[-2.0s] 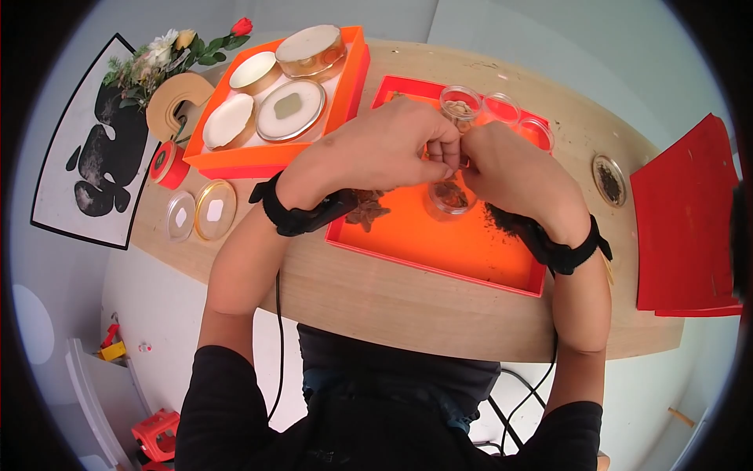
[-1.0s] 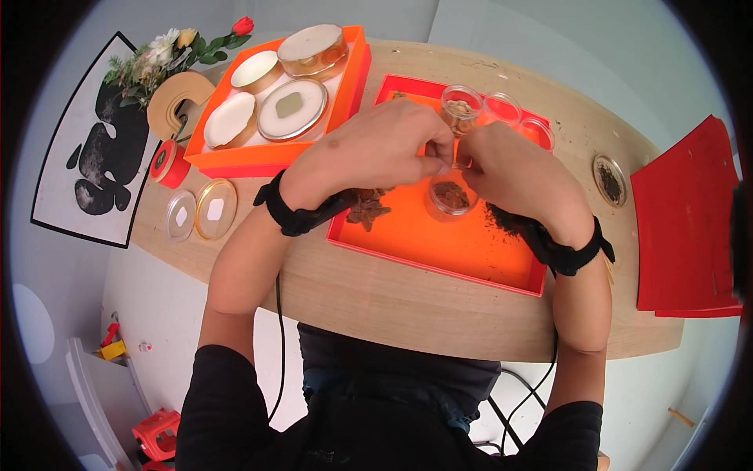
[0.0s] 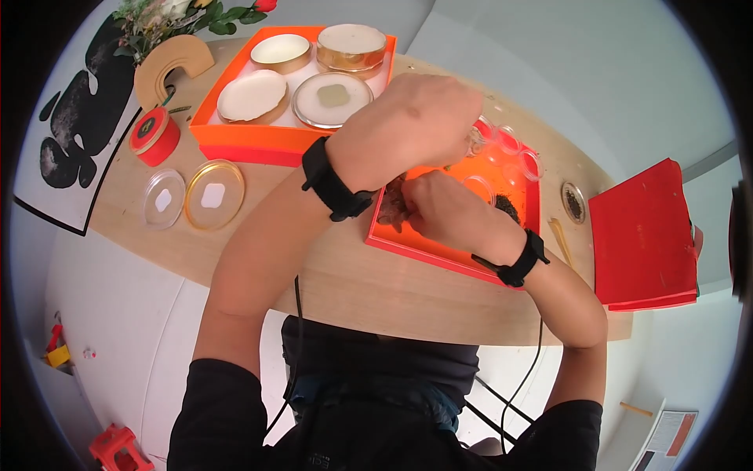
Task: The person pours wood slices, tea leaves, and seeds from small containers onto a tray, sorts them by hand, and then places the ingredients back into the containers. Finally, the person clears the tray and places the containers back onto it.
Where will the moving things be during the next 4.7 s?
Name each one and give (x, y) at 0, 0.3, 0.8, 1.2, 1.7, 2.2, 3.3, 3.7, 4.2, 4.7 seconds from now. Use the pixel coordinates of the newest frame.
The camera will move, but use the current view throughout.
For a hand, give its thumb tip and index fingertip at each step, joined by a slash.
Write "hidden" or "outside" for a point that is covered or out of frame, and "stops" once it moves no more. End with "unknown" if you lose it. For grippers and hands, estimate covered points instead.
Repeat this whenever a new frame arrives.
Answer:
small brown seed: hidden hidden hidden hidden hidden (451, 176) (499, 166) (495, 176) (493, 180) (498, 173)
left hand: (450, 143)/(436, 126) (438, 150)/(432, 134) (440, 145)/(439, 131) (422, 117)/(431, 111) (432, 129)/(433, 117) (434, 134)/(437, 125) (467, 178)/(463, 171) (481, 176)/(485, 166) (483, 176)/(486, 169) (483, 171)/(485, 161)
right hand: (414, 212)/(412, 211) (433, 215)/(431, 214) (489, 185)/(489, 184) (408, 192)/(394, 181) (407, 200)/(410, 199) (468, 184)/(467, 185) (504, 172)/(507, 186) (504, 181)/(504, 188) (501, 180)/(497, 182) (505, 176)/(501, 178)

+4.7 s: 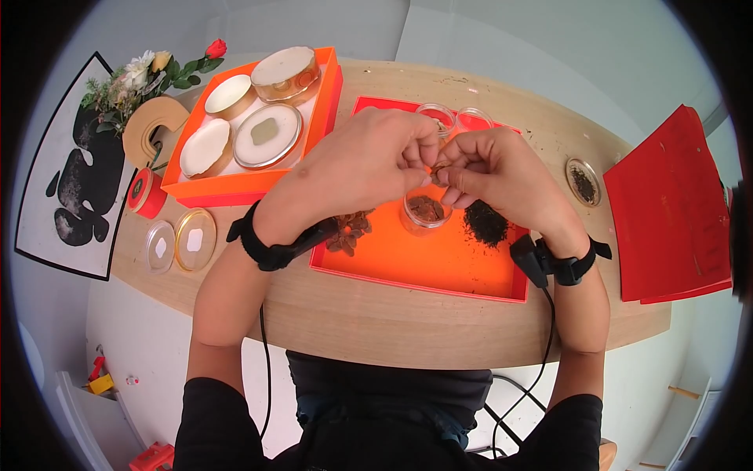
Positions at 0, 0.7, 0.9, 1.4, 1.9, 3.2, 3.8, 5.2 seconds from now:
left hand: (415, 175)/(415, 162) (350, 202)/(350, 187) (360, 202)/(358, 185) (351, 191)/(360, 182) (400, 169)/(423, 145) (351, 197)/(354, 186) (410, 183)/(407, 176) (429, 190)/(427, 183)
right hand: (446, 175)/(443, 177) (449, 195)/(451, 171) (448, 198)/(451, 169) (442, 200)/(448, 172) (437, 185)/(444, 180) (445, 185)/(458, 183) (442, 188)/(444, 188) (454, 185)/(459, 185)

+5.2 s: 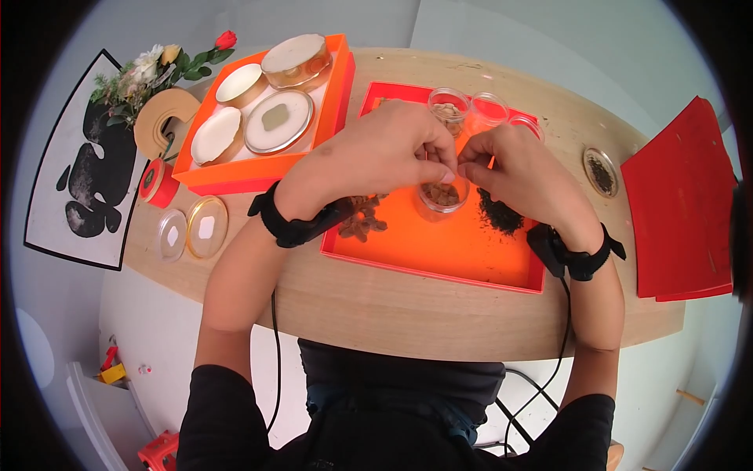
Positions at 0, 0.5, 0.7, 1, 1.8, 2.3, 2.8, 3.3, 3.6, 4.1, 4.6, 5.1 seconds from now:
left hand: (443, 173)/(441, 167) (371, 190)/(376, 171) (369, 189)/(376, 175) (369, 184)/(376, 177) (436, 165)/(435, 159) (383, 184)/(382, 174) (382, 171)/(381, 165) (387, 171)/(386, 158) (369, 183)/(372, 172) (368, 183)/(368, 175) (431, 171)/(422, 163) (361, 193)/(363, 180)

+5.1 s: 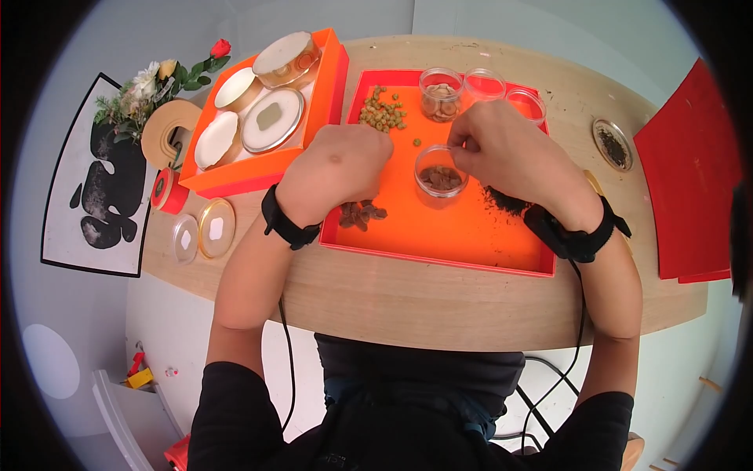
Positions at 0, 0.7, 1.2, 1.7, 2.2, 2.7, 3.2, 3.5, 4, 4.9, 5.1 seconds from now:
left hand: (359, 181)/(360, 168) (409, 152)/(403, 147) (366, 144)/(364, 136) (332, 140)/(327, 132) (337, 149)/(323, 138) (363, 124)/(367, 122) (357, 133)/(361, 133) (357, 137)/(358, 137) (355, 140)/(359, 141) (342, 177)/(350, 172) (344, 179)/(348, 175)
right hand: (467, 151)/(470, 152) (457, 153)/(465, 155) (427, 131)/(434, 133) (373, 213)/(368, 215) (372, 210)/(372, 205) (407, 173)/(416, 173) (401, 226)/(400, 215) (401, 222)/(398, 212) (399, 224)/(401, 216) (364, 228)/(371, 224) (365, 229)/(370, 220)

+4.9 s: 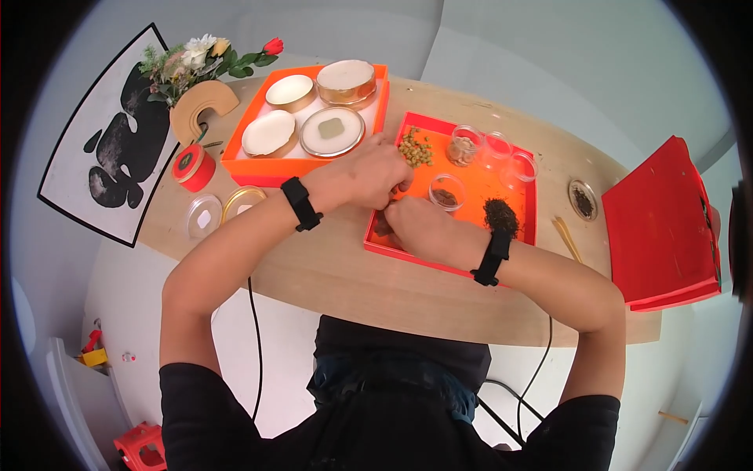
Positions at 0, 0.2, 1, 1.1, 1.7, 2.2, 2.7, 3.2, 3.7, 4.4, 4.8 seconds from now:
left hand: (384, 193)/(392, 191) (385, 196)/(389, 193) (386, 193)/(391, 187) (386, 193)/(391, 188) (385, 201)/(389, 194) (387, 207)/(386, 203) (388, 202)/(391, 202) (447, 183)/(449, 179) (443, 180)/(447, 178) (388, 215)/(392, 209) (390, 202)/(395, 202)
right hand: (395, 237)/(399, 234) (395, 238)/(400, 231) (459, 193)/(470, 189) (462, 194)/(471, 188) (454, 183)/(455, 166) (461, 184)/(472, 183) (466, 191)/(476, 195) stops

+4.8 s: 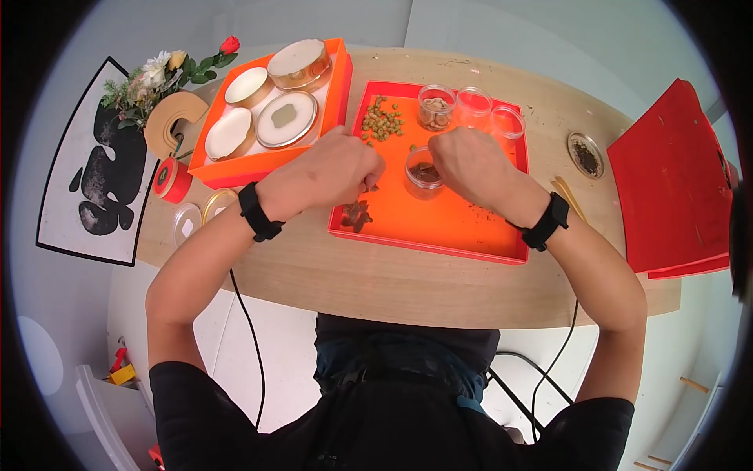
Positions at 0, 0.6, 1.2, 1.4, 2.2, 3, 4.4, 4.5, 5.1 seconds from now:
left hand: (354, 183)/(359, 182) (387, 156)/(391, 148) (360, 185)/(365, 182) (360, 184)/(362, 181) (355, 174)/(357, 172) (396, 153)/(395, 149) (395, 152)/(391, 149) (405, 147)/(404, 144) (350, 170)/(353, 167)

